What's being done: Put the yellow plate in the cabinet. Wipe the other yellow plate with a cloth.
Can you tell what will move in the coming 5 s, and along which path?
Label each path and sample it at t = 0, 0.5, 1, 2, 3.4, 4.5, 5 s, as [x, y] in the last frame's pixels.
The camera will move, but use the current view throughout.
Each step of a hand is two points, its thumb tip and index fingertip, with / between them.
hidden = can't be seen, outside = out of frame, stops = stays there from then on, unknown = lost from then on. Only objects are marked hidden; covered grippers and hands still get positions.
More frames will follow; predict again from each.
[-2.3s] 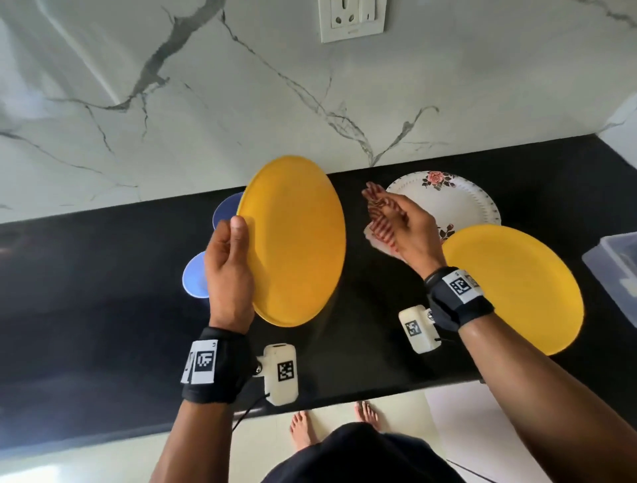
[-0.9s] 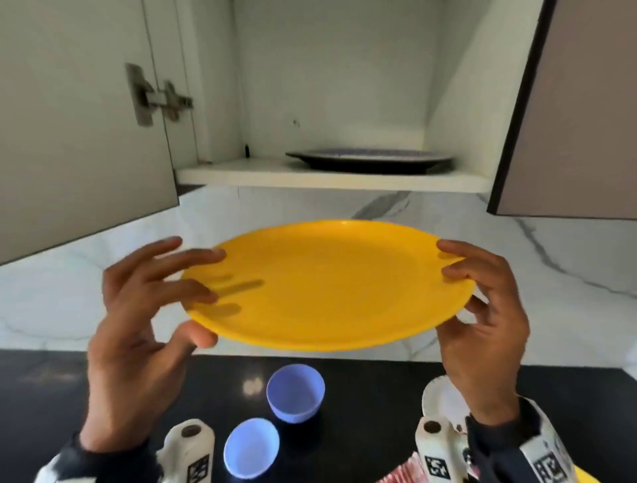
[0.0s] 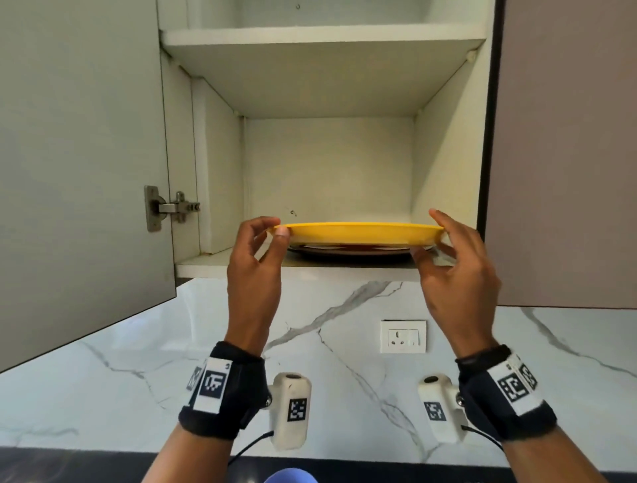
left hand: [281, 227]/[281, 220] [306, 233]/[306, 229] [320, 245]/[315, 234] [350, 444]/[352, 430] outside outside outside
right hand: [413, 249]/[434, 212] [401, 254]/[412, 221] [383, 262]/[398, 233] outside outside outside outside

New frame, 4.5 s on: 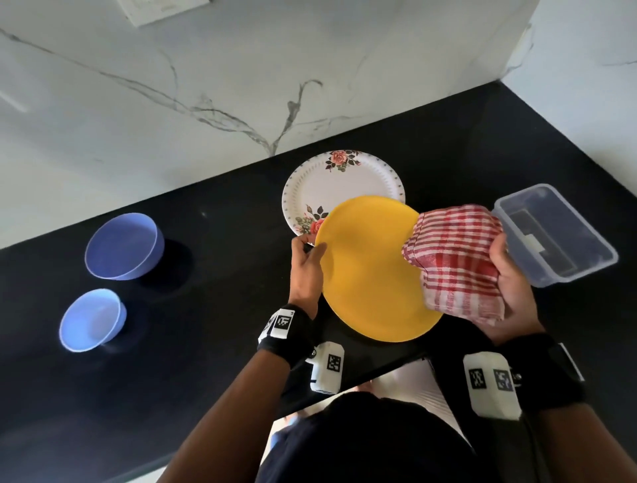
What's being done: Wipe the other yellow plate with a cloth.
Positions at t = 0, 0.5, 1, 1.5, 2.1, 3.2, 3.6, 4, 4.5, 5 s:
yellow plate: [382, 268] [226, 286] [120, 339] [148, 335] [134, 334] [147, 334] [140, 335] [143, 332] [143, 339] [143, 344]
red and white checked cloth: [456, 261] [310, 253] [188, 311] [194, 262] [180, 271] [193, 281] [226, 257] [245, 272] [199, 279] [261, 301]
left hand: [321, 246]/[320, 244] [201, 262]/[204, 251] [139, 292]/[171, 300] [159, 285]/[195, 290] [141, 286]/[187, 285] [156, 281]/[186, 277] [147, 285]/[170, 277] [155, 282]/[179, 272] [166, 284]/[180, 272] [161, 287]/[172, 274]
right hand: [495, 232]/[449, 245] [339, 230]/[319, 234] [190, 361]/[184, 327] [193, 294]/[190, 264] [188, 311]/[174, 274] [198, 321]/[185, 288] [225, 279]/[227, 248] [236, 290]/[253, 245] [195, 306]/[189, 263] [245, 302]/[268, 264]

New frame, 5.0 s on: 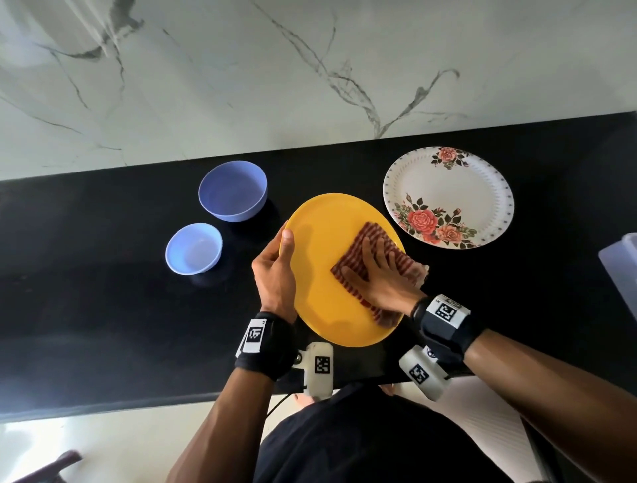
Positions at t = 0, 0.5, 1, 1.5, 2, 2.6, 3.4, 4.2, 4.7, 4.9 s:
red and white checked cloth: [376, 271] [329, 237] [355, 298] [346, 229] [326, 282] [366, 233] [363, 294] [325, 277] [324, 266] [352, 301]
left hand: [285, 233]/[291, 224] [278, 219]/[308, 238] [277, 229]/[286, 225] [285, 223]/[301, 230] [272, 223]/[276, 224] [278, 218]/[281, 222] [278, 231]/[291, 236] [282, 222]/[295, 232] [283, 219]/[297, 234] [279, 223]/[291, 227]
right hand: [346, 269]/[368, 239] [297, 267]/[300, 225] [358, 337]/[334, 316] [322, 251]/[323, 216] [329, 330]/[307, 300] [344, 257]/[347, 221] [361, 331]/[341, 301] [323, 328]/[306, 287] [311, 309]/[300, 273] [354, 337]/[331, 314]

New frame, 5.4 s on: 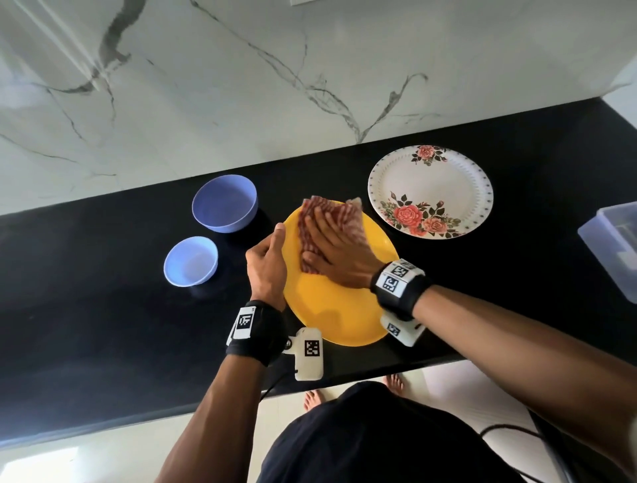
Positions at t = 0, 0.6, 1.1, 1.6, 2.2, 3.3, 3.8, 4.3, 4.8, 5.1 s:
yellow plate: [339, 273] [335, 272] [334, 274] [335, 289] [323, 278] [314, 273] [319, 252] [332, 230] [323, 238] [302, 245]
red and white checked cloth: [331, 229] [347, 292] [351, 229] [303, 234] [322, 229] [378, 280] [363, 274] [388, 239] [376, 252] [369, 285]
left hand: [280, 222]/[294, 249] [275, 234]/[278, 230] [279, 227]/[283, 227] [281, 248]/[281, 235] [265, 242]/[270, 240] [266, 247]/[263, 246] [261, 231]/[256, 233] [260, 231]/[271, 239] [259, 224]/[267, 229] [239, 213]/[250, 209]
right hand: [308, 253]/[311, 223] [352, 330]/[326, 311] [348, 255]/[341, 218] [302, 238]/[295, 210] [302, 257]/[292, 230] [379, 319]/[357, 302] [339, 302]/[332, 287] [369, 270]/[363, 265] [350, 278]/[341, 269] [368, 275]/[354, 260]

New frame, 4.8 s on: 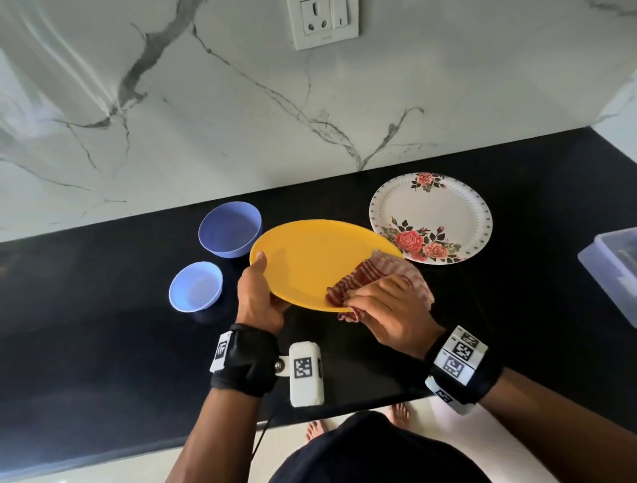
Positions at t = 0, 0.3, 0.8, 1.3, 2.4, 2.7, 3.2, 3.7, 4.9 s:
yellow plate: [326, 265] [306, 272] [321, 281] [325, 284] [315, 265] [346, 247] [341, 252] [333, 264] [326, 261]
red and white checked cloth: [378, 281] [372, 313] [325, 233] [305, 233] [363, 273] [396, 215] [359, 209] [328, 223] [364, 212]
left hand: [264, 252]/[272, 256] [245, 242]/[256, 237] [270, 237]/[281, 230] [259, 241]/[291, 234] [267, 224]/[277, 219] [333, 258]/[318, 251] [331, 249]/[313, 252] [347, 246]/[315, 242] [342, 268]/[311, 245]
right hand: [353, 306]/[345, 297] [370, 303]/[356, 288] [348, 202]/[329, 205] [279, 250]/[281, 219] [357, 277]/[353, 263] [376, 227]/[372, 214] [370, 176]/[365, 206] [332, 192]/[349, 216] [372, 186]/[362, 219]

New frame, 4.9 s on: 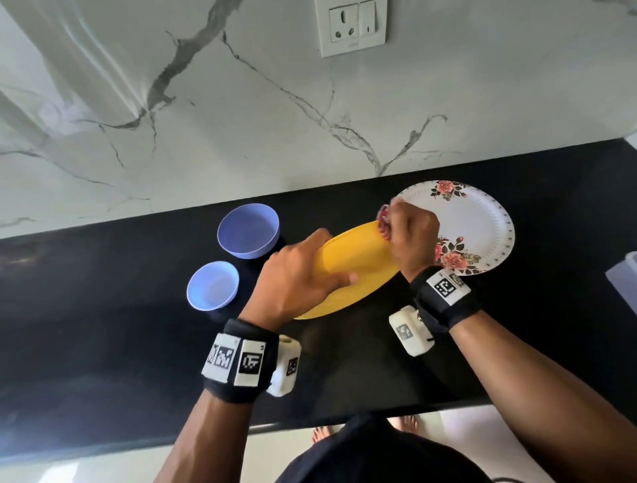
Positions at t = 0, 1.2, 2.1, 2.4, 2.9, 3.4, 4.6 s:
yellow plate: [345, 269] [338, 281] [347, 284] [347, 283] [356, 283] [336, 282] [330, 295]
red and white checked cloth: [385, 221] [400, 238] [416, 257] [390, 236] [418, 253] [390, 247] [351, 247]
left hand: [362, 277]/[331, 252] [334, 281]/[301, 283] [326, 289]/[307, 280] [364, 278]/[339, 262] [342, 298]/[317, 299] [294, 274]/[294, 294] [277, 266]/[325, 254]
right hand: [395, 196]/[383, 228] [410, 207]/[386, 236] [430, 225]/[414, 236] [401, 203]/[399, 239] [419, 221]/[411, 222] [410, 209]/[385, 228] [329, 256]/[323, 224]

